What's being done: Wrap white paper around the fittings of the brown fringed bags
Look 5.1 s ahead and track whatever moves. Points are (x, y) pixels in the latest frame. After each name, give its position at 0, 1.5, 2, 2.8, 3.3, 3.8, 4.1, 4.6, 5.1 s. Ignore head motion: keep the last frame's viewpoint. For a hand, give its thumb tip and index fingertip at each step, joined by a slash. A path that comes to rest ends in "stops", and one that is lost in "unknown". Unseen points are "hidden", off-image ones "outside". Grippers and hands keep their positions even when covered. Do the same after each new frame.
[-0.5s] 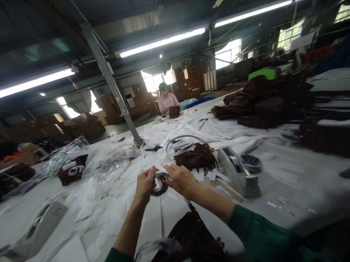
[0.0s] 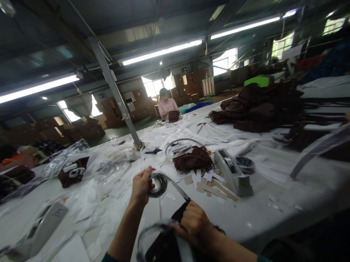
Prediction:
brown fringed bag: (175, 239) (193, 232) (194, 235) (197, 240) (197, 244) (193, 252) (191, 249) (190, 253) (189, 259)
coiled plastic-wrapped strap: (157, 185) (160, 216) stops
white paper strip: hidden hidden hidden (209, 191) (200, 190) (179, 244) (169, 244) (168, 238) (165, 237)
left hand: (153, 165)/(155, 169) (176, 217)/(179, 223) unknown

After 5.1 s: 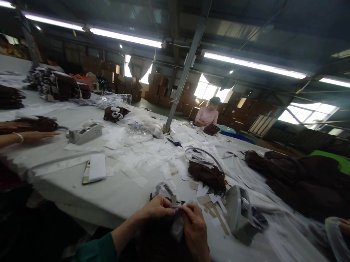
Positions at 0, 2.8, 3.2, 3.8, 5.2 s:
brown fringed bag: (168, 234) hidden hidden (169, 242) (183, 240)
white paper strip: (177, 207) hidden hidden (169, 209) (172, 211)

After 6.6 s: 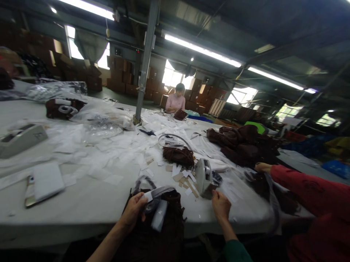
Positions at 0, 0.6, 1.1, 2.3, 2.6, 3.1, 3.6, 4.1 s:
brown fringed bag: (156, 220) (147, 222) (145, 222) (150, 223) stops
white paper strip: (148, 196) (146, 199) (147, 199) (158, 182) (154, 179) (156, 183) (158, 186) (155, 186)
left hand: (149, 197)/(149, 198) (147, 199)/(146, 201) (147, 201)/(147, 204) (158, 174)/(154, 182) (154, 167)/(152, 176) (155, 176)/(154, 179) (161, 189)/(155, 177) (152, 186)/(150, 172)
right hand: (214, 191)/(211, 195) (149, 203)/(149, 207) (146, 197)/(148, 212) (156, 184)/(158, 186) (156, 182)/(160, 179) (156, 185)/(157, 176) (159, 183)/(161, 179) (159, 188)/(158, 179)

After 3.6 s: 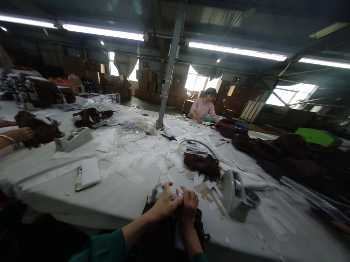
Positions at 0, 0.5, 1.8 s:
white paper strip: (177, 194) (174, 193) (174, 201)
left hand: (180, 198)/(175, 184) (172, 193)/(170, 177) (171, 215)/(175, 192)

